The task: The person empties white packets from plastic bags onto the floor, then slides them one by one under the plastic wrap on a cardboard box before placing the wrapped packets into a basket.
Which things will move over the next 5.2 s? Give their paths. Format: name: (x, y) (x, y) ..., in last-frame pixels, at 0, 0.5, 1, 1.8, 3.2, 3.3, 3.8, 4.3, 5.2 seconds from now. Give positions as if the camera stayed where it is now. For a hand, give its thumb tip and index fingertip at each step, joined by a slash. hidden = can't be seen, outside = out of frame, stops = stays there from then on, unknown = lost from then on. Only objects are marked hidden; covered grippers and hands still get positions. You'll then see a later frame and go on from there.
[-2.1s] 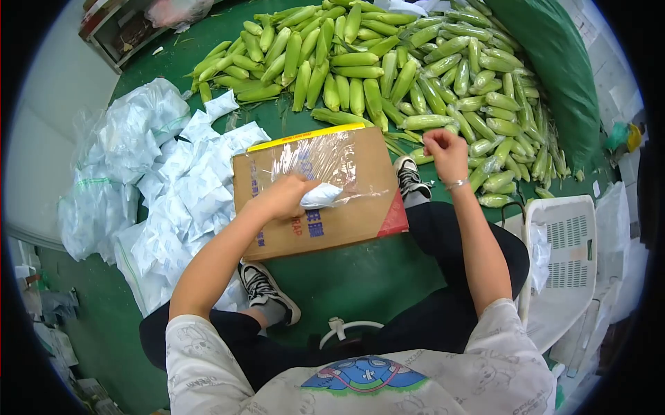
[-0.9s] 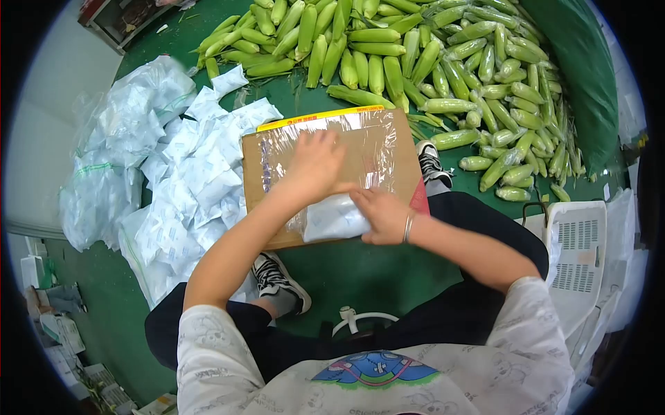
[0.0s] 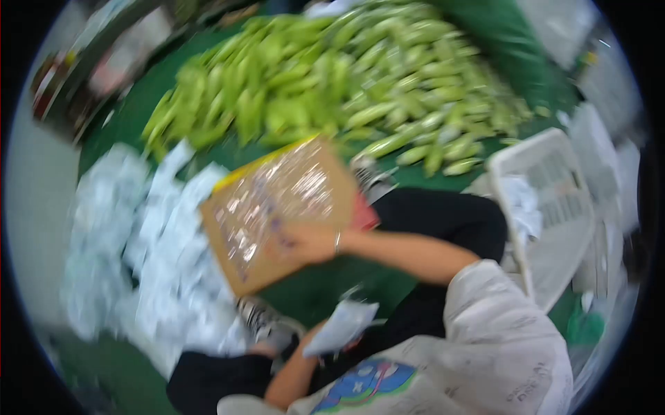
white packet: (341, 327) (308, 278) (389, 305) hidden hidden hidden hidden hidden hidden
white packet: hidden hidden hidden hidden (275, 194) (271, 202) (282, 179) (283, 259) (330, 289)
clear plastic wrap: (275, 202) (279, 199) (279, 199) (279, 199) (269, 191) (260, 183) (268, 166) (272, 198) (280, 207)
left hand: (353, 320)/(358, 329) (296, 275)/(305, 264) (393, 304)/(393, 301) (199, 253)/(173, 223) (246, 242)/(244, 251) (243, 215)/(245, 224) (268, 201)/(268, 176) (289, 262)/(287, 240) (332, 273)/(333, 279)
right hand: (288, 255)/(279, 242) (322, 290)/(322, 266) (389, 272)/(393, 271) (494, 164)/(492, 154) (304, 206)/(266, 180) (301, 211)/(264, 183) (297, 184)/(282, 172) (316, 256)/(294, 230) (293, 235)/(280, 233)

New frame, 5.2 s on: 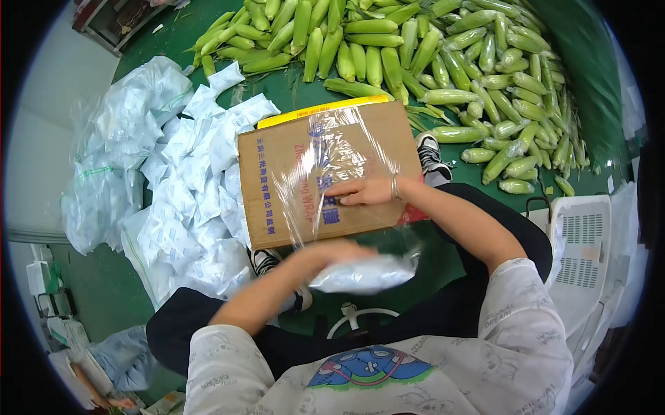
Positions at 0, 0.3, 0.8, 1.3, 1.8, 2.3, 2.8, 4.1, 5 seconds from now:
white packet: (362, 274) (372, 303) (361, 233) (529, 274) hidden hidden hidden hidden hidden
white packet: hidden hidden hidden hidden hidden (363, 143) (340, 180) (356, 186) (351, 181)
clear plastic wrap: (332, 166) (332, 164) (332, 164) (332, 164) (332, 164) (331, 163) (329, 139) stops
left hand: (371, 258)/(367, 263) (373, 297)/(388, 314) (333, 214)/(336, 205) (492, 301)/(503, 264) (223, 172)/(215, 128) (339, 170)/(345, 117) (334, 211)/(313, 168) (332, 207)/(345, 178) (356, 190)/(336, 168)
right hand: (342, 204)/(327, 196) (360, 248)/(349, 251) (365, 261)/(377, 243) (564, 230)/(548, 240) (489, 194)/(490, 173) (407, 212)/(399, 204) (356, 196)/(349, 164) (381, 159)/(377, 154) (346, 178)/(335, 176)

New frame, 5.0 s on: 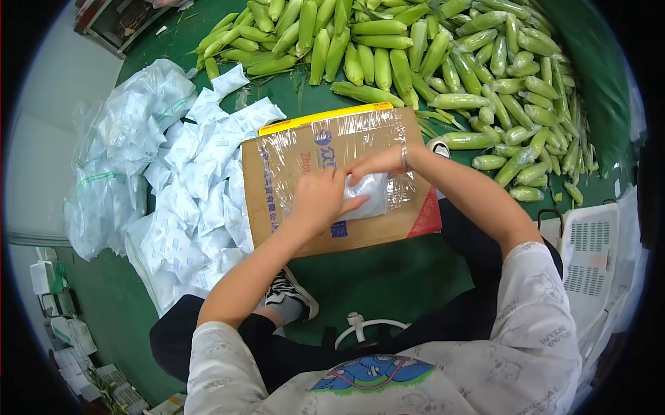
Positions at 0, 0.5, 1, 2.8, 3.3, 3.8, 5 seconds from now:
white packet: (361, 195) (370, 290) (400, 344) (551, 291) hidden hidden hidden
white packet: hidden hidden hidden hidden hidden (382, 194) (341, 255)
clear plastic wrap: (338, 143) (343, 180) (357, 200) (330, 192) (330, 192) (338, 181) (326, 189)
left hand: (365, 206)/(345, 182) (380, 265)/(373, 280) (395, 322)/(396, 337) (483, 358)/(491, 341) (190, 241)/(153, 254) (360, 225)/(367, 170) (313, 237)/(307, 248)
right hand: (356, 192)/(344, 188) (343, 237)/(330, 231) (340, 251)/(341, 247) (590, 274)/(584, 270) (437, 282)/(448, 267) (406, 263)/(408, 273) (381, 269)/(343, 233)

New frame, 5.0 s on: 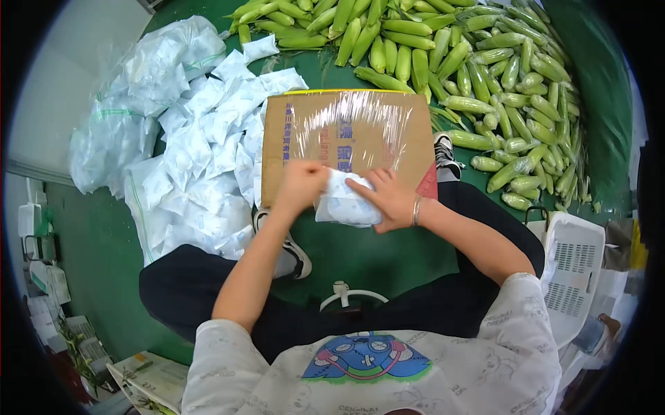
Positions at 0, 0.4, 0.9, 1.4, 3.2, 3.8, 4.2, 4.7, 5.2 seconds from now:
white packet: (348, 199) (366, 185) (333, 201) (355, 157) hidden hidden hidden hidden hidden
white packet: hidden hidden hidden hidden hidden (232, 161) (235, 160) (235, 94) (360, 138)
clear plastic wrap: (348, 133) (365, 122) (358, 137) (353, 101) (329, 143) (358, 136) (340, 140) (354, 136) (362, 103)
left hand: (328, 175)/(320, 185) (354, 198)/(368, 168) (353, 193)/(351, 179) (365, 149)/(348, 136) (273, 137)/(260, 128) (250, 179)/(236, 167) (251, 163)/(234, 166) (236, 107)/(234, 93) (352, 152)/(368, 128)
right hand: (380, 224)/(353, 180) (374, 202)/(350, 170) (368, 208)/(356, 169) (353, 136)/(345, 141) (580, 299)/(583, 290) (406, 182)/(416, 171) (392, 181)/(407, 171) (395, 182)/(403, 186) (379, 124)/(378, 128)

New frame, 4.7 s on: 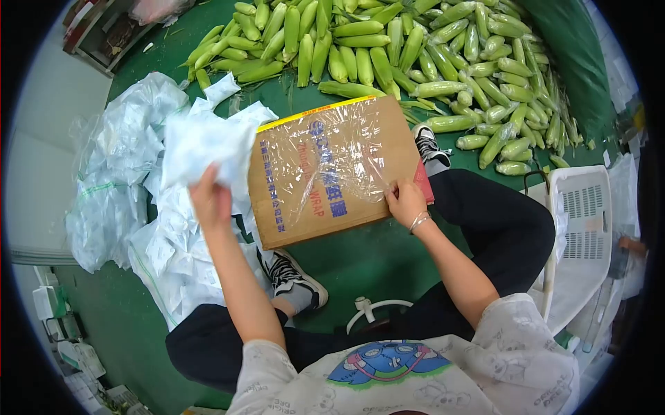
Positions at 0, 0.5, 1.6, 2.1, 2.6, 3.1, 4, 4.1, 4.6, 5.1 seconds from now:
white packet: (206, 150) (340, 159) (341, 182) (334, 229) (341, 187) (378, 324) (379, 295) (401, 272) (583, 205) hidden
clear plastic wrap: (332, 161) (328, 131) (327, 137) (330, 159) (329, 134) (334, 161) (332, 163) (332, 163) (332, 163) (336, 153)
left hand: (210, 166)/(204, 151) (336, 175)/(344, 147) (343, 207)/(344, 169) (356, 229)/(355, 211) (343, 169)/(326, 164) (399, 322)/(411, 319) (391, 289)/(401, 275) (399, 263)/(395, 269) (233, 200)/(224, 194) (269, 247)/(260, 237)
right hand: (387, 192)/(395, 193) (353, 142)/(354, 146) (357, 201)/(330, 180) (375, 229)/(350, 198) (347, 167)/(319, 164) (337, 217)/(327, 189) (379, 278)/(382, 271) (420, 222)/(411, 242) (604, 204)/(596, 201) (400, 180)/(412, 178)

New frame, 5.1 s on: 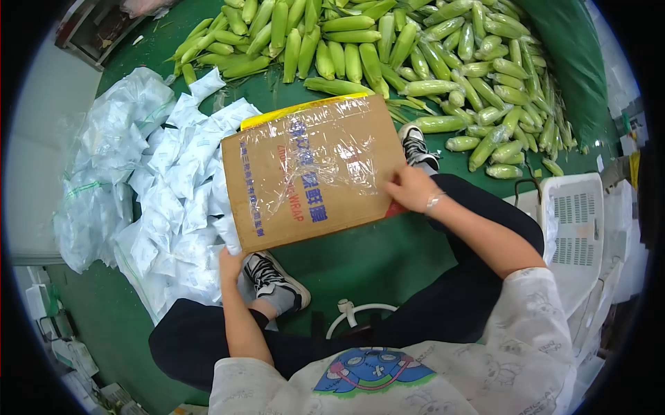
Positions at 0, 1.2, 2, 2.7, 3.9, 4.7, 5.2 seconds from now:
white packet: (228, 234) (307, 159) (335, 169) (333, 228) (350, 274) (440, 293) (579, 249)
clear plastic wrap: (317, 156) (294, 150) (307, 133) (314, 150) (315, 170) stops
left hand: (251, 249)/(241, 238) (271, 222)/(260, 223) (312, 187)/(323, 159) (342, 235)/(327, 194) (335, 267)/(365, 291) (439, 313)/(424, 271) (235, 155)/(222, 143)
right hand: (383, 186)/(396, 184) (343, 178)/(299, 147) (361, 134)/(352, 125) (361, 229)/(338, 193) (374, 218)/(366, 229) (473, 254)/(455, 266) (574, 273)/(570, 264)

